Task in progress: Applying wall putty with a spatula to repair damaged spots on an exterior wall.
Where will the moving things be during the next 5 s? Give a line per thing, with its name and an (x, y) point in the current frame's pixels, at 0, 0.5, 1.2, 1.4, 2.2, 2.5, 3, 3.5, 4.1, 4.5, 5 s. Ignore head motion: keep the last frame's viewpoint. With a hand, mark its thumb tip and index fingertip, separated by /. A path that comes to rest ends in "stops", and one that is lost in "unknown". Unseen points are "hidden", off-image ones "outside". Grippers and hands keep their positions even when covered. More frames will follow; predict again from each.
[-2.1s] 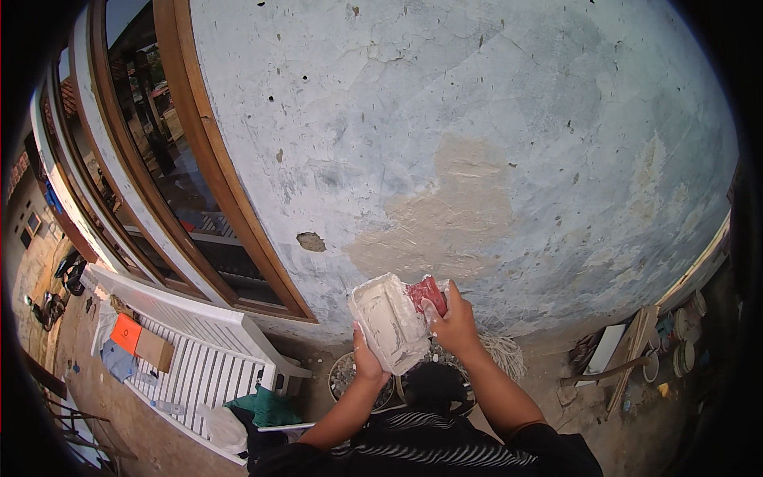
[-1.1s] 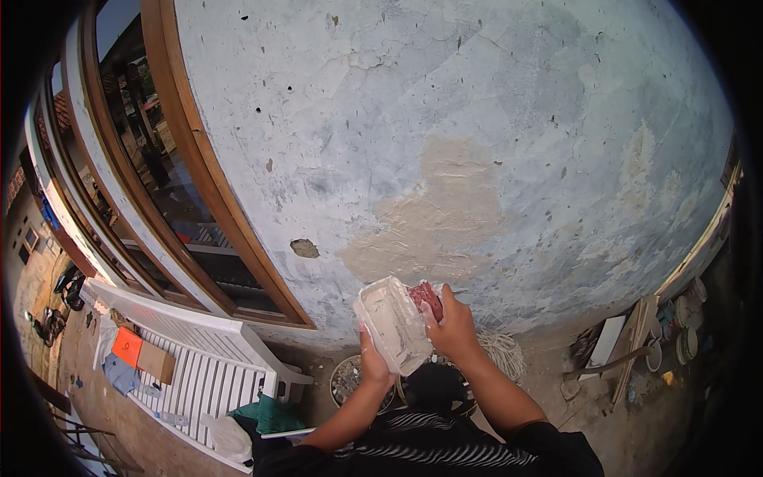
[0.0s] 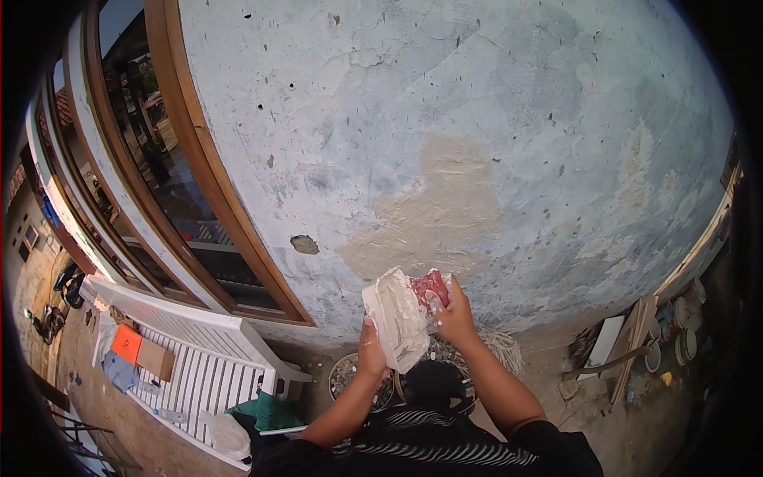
white plastic putty tub: (395, 320) (394, 319) (397, 314) (398, 313) (396, 314) (395, 315) (393, 313) (400, 319) (389, 311) (365, 297) (360, 288)
red-handled putty spatula: (423, 296) (422, 297) (431, 288) (433, 285) (435, 277) (430, 273) (425, 270) (423, 271) (389, 309) (413, 298) (422, 294)
right hand: (428, 296)/(439, 276) (427, 301)/(441, 281) (436, 294)/(453, 276) (438, 289)/(451, 272) (442, 275)/(447, 250) (437, 268)/(435, 254) (427, 265)/(425, 252) (427, 265)/(430, 247) (403, 307)/(390, 296) (422, 301)/(412, 285) (427, 288)/(425, 275)

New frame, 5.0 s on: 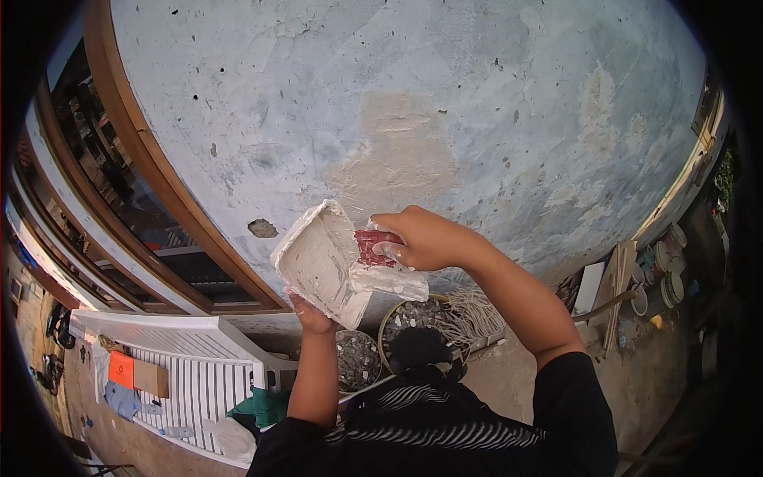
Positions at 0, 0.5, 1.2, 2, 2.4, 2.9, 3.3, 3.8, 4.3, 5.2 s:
white plastic putty tub: (320, 262) (315, 253) (331, 276) (325, 301) (324, 288) (333, 290) (314, 278) (298, 268) (277, 268) (285, 302)
red-handled putty spatula: (383, 259) (385, 274) (392, 293) (370, 318) (368, 305) (376, 272) (342, 289) (339, 299) (357, 292) (448, 269)
left hand: (281, 291)/(300, 251) (279, 299)/(290, 254) (293, 289)/(311, 254) (311, 297)/(309, 276) (334, 323)/(309, 284) (296, 296)/(317, 272) (288, 299)/(300, 268) (269, 300)/(280, 263) (249, 303)/(254, 266) (256, 320)/(265, 292)
right hand: (387, 252)/(382, 238) (387, 267)/(383, 247) (390, 285)/(380, 284) (367, 310)/(355, 308) (369, 299)/(357, 297) (389, 273)/(387, 262) (366, 307)/(359, 300) (367, 320)/(353, 306) (386, 310)/(374, 304) (455, 270)/(459, 252)

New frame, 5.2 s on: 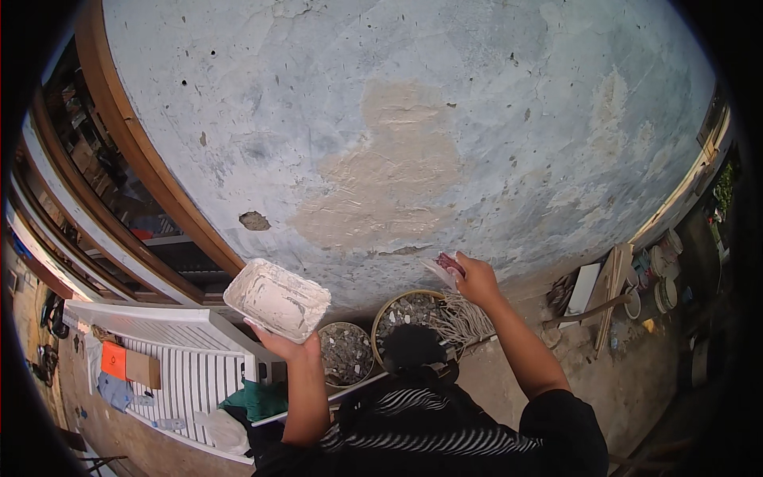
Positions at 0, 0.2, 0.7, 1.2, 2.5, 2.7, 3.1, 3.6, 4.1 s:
white plastic putty tub: (277, 301) (293, 315) (292, 322) (293, 317) (292, 318) (292, 319) (296, 317) (301, 316) hidden
red-handled putty spatula: (446, 268) (434, 266) (420, 265) (407, 262) (407, 275) (404, 269) (409, 276) (417, 263) (413, 275)
left hand: (246, 320)/(256, 290) (261, 328)/(272, 300) (261, 335)/(272, 310) stops
right hand: (453, 269)/(457, 251) (441, 268)/(446, 251) (423, 267)/(430, 251) (418, 266)/(421, 249) (412, 276)/(417, 270) (411, 271)/(413, 264) (414, 275)/(415, 268) (420, 265)/(422, 259) (422, 274)/(421, 267)

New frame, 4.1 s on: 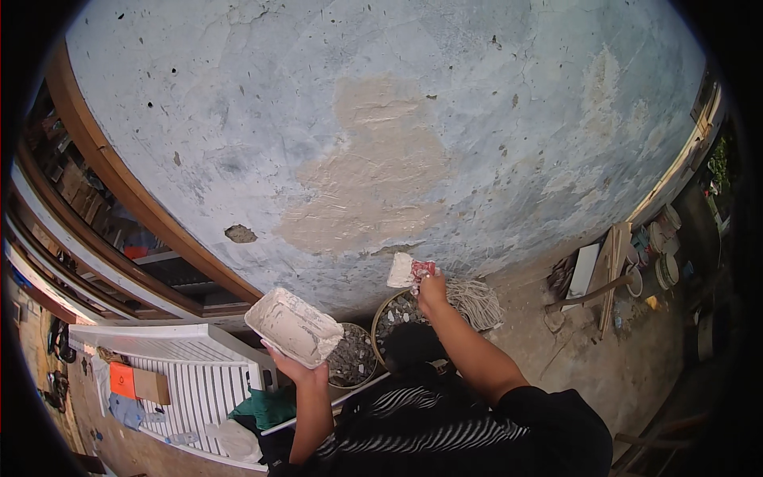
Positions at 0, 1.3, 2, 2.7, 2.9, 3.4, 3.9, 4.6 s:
red-handled putty spatula: (412, 271) (392, 273) (400, 272) (392, 269) (395, 275) (386, 266) (396, 274) (396, 270)
right hand: (422, 269)/(420, 263) (400, 273)/(410, 267) (404, 271)/(416, 263) (398, 269)/(410, 263) (399, 271)/(412, 262) (393, 266)/(406, 258) (399, 273)/(407, 267) (401, 271)/(401, 264)

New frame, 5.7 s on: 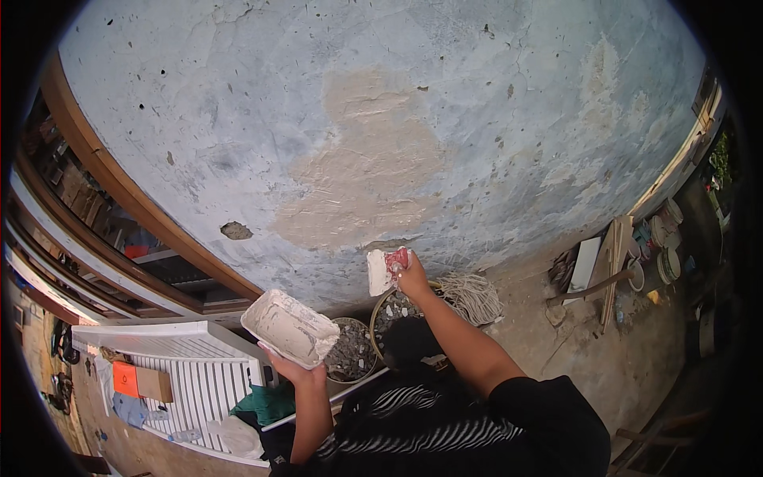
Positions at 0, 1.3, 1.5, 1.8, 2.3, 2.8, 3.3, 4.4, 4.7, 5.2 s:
red-handled putty spatula: (389, 266) (405, 260) (423, 259) (412, 257) (430, 256) (440, 257) (438, 254) (435, 259) (402, 258) (408, 258)
right hand: (393, 264)/(396, 256) (410, 258)/(415, 252) (424, 258)/(427, 252) (420, 255)/(423, 249) (438, 256)/(443, 252) (448, 256)/(451, 252) (441, 255)/(449, 251) (439, 255)/(438, 252) (411, 256)/(414, 251) (420, 255)/(424, 251)

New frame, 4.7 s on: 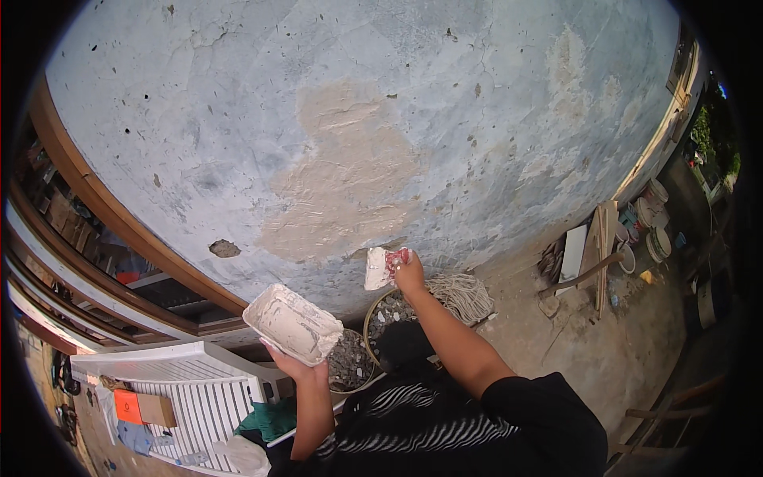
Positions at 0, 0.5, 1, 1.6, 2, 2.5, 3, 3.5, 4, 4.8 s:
white plastic putty tub: (292, 324) (287, 332) (291, 330) (295, 328) (299, 328) (303, 329) (333, 316) (342, 312) (339, 304) (333, 290)
red-handled putty spatula: (389, 264) (395, 263) (410, 258) (405, 259) (402, 260) (429, 262) (372, 275) (348, 278) (352, 265) (357, 259)
right hand: (397, 261)/(400, 256) (405, 259)/(410, 255) (418, 255)/(420, 252) (414, 254)/(420, 250) (412, 255)/(418, 253) (436, 261)/(436, 255) (386, 281)/(386, 252) (360, 284)/(363, 259) (364, 269)/(369, 247) (368, 264)/(374, 242)

